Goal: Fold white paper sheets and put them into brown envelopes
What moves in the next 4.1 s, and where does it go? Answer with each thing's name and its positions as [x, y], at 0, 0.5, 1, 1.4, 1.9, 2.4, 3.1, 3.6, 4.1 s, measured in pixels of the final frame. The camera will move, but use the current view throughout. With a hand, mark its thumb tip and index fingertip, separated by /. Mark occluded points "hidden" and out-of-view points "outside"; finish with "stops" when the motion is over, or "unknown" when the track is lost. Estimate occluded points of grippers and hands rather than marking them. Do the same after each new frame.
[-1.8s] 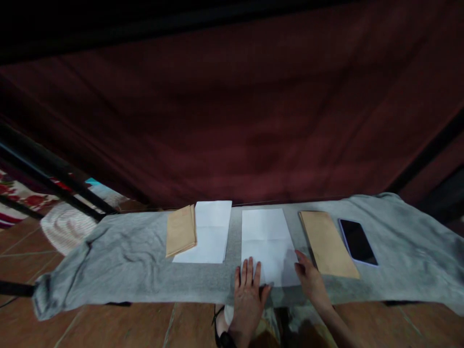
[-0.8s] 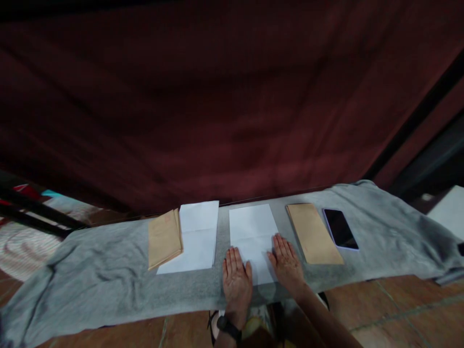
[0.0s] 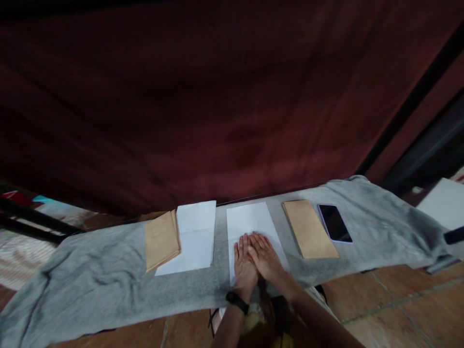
left hand: [252, 255]/[253, 237] [240, 255]/[234, 239] [240, 255]/[233, 240] [241, 256]/[234, 241] [245, 255]/[237, 240] [264, 260]/[258, 243] [255, 259]/[251, 242] [250, 258]/[247, 241] [243, 263]/[235, 246]
right hand: [252, 250]/[249, 239] [263, 249]/[265, 233] [272, 252]/[277, 234] [256, 269]/[256, 249] [270, 267]/[272, 247] [273, 266]/[272, 247] [255, 255]/[253, 240] [262, 251]/[262, 236] [272, 252]/[275, 236]

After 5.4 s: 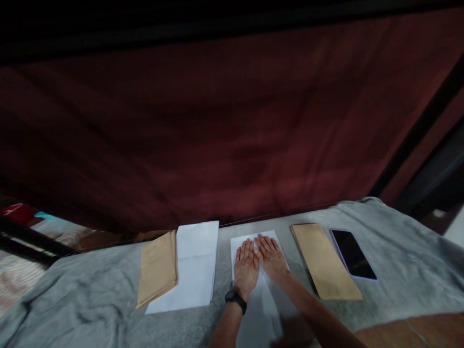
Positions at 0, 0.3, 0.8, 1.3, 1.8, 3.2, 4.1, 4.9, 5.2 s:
left hand: [252, 258]/[253, 243] [239, 256]/[238, 242] [238, 257]/[237, 242] [242, 256]/[236, 243] [246, 254]/[241, 241] [250, 293]/[247, 270] [246, 336]/[254, 326] [236, 284]/[223, 265] [235, 286]/[231, 267]
right hand: [258, 252]/[255, 241] [265, 249]/[265, 236] [251, 252]/[250, 240] [261, 250]/[260, 237] [266, 249]/[267, 236] [268, 249]/[268, 236] [284, 270]/[272, 260] [290, 281]/[289, 279] [290, 284]/[290, 281]

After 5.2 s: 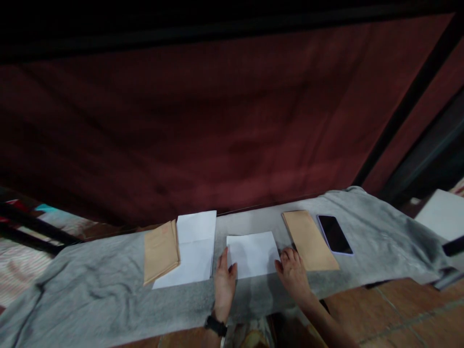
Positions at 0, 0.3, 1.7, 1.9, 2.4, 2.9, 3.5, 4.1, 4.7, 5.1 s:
left hand: [231, 264]/[227, 248] [235, 263]/[235, 248] [256, 248]/[251, 237] [243, 250]/[240, 237] [236, 255]/[230, 242] [237, 255]/[231, 242] [243, 255]/[231, 243] [261, 253]/[256, 240] [241, 256]/[236, 242] [239, 260]/[231, 246]
right hand: [279, 261]/[279, 259] [273, 259]/[272, 246] [265, 248]/[265, 234] [264, 247]/[265, 233] [264, 246]/[266, 233] [248, 261]/[246, 247] [263, 258]/[264, 242] stops

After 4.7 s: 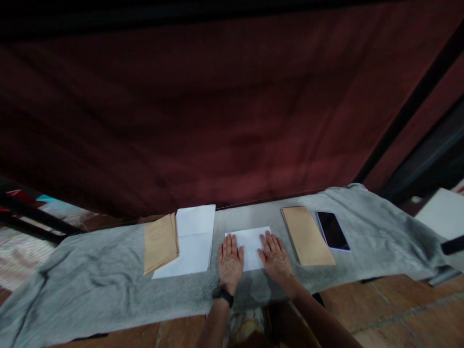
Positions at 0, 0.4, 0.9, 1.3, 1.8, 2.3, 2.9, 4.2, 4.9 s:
left hand: [239, 250]/[234, 236] [236, 253]/[229, 240] [237, 253]/[229, 240] [237, 253]/[229, 241] [241, 254]/[229, 241] [255, 249]/[252, 236] [252, 249]/[250, 236] [247, 253]/[246, 240] [243, 250]/[237, 237]
right hand: [261, 252]/[262, 236] [263, 251]/[264, 236] [259, 249]/[261, 234] [250, 250]/[248, 237] [256, 248]/[256, 235] [259, 248]/[255, 236] [258, 247]/[256, 235] [258, 248]/[256, 235] [268, 250]/[272, 235]

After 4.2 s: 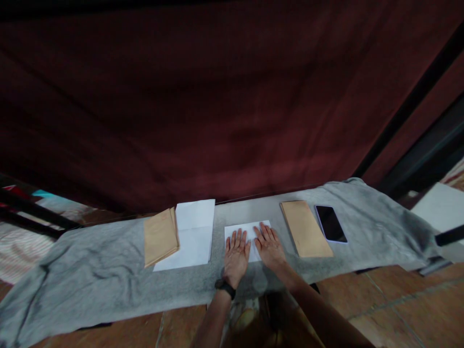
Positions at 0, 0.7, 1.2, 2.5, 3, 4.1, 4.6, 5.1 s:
left hand: [247, 246]/[246, 233] [243, 243]/[237, 230] [242, 244]/[236, 230] [249, 253]/[243, 237] [256, 241]/[250, 228] [247, 240]/[245, 227] [232, 247]/[226, 234] [233, 241]/[228, 241]
right hand: [257, 240]/[255, 229] [267, 243]/[271, 228] [252, 258]/[252, 241] [268, 260]/[273, 243] [269, 260]/[273, 242] [258, 237]/[259, 225] [263, 236]/[265, 223] [263, 236]/[265, 223]

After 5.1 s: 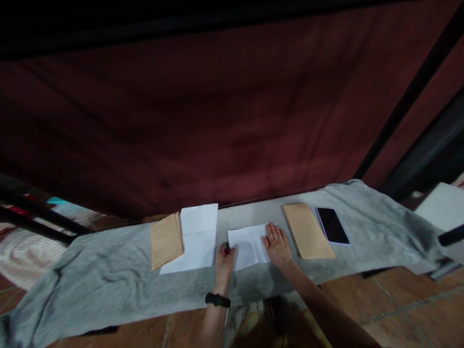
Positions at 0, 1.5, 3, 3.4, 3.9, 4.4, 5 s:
white paper sheet: [251, 246] [257, 252] [258, 252] [258, 252] [255, 250] [255, 245] [255, 246]
left hand: [236, 244]/[232, 244] [264, 255]/[263, 240] [252, 290]/[254, 269] [250, 284]/[255, 279] [244, 270]/[243, 260] [241, 259]/[240, 250] [245, 257]/[246, 245]
right hand: [265, 239]/[268, 226] [264, 264]/[263, 249] [274, 275]/[272, 256] [285, 280]/[276, 262] [280, 259]/[273, 256] [275, 250]/[275, 251] [273, 250]/[275, 249]

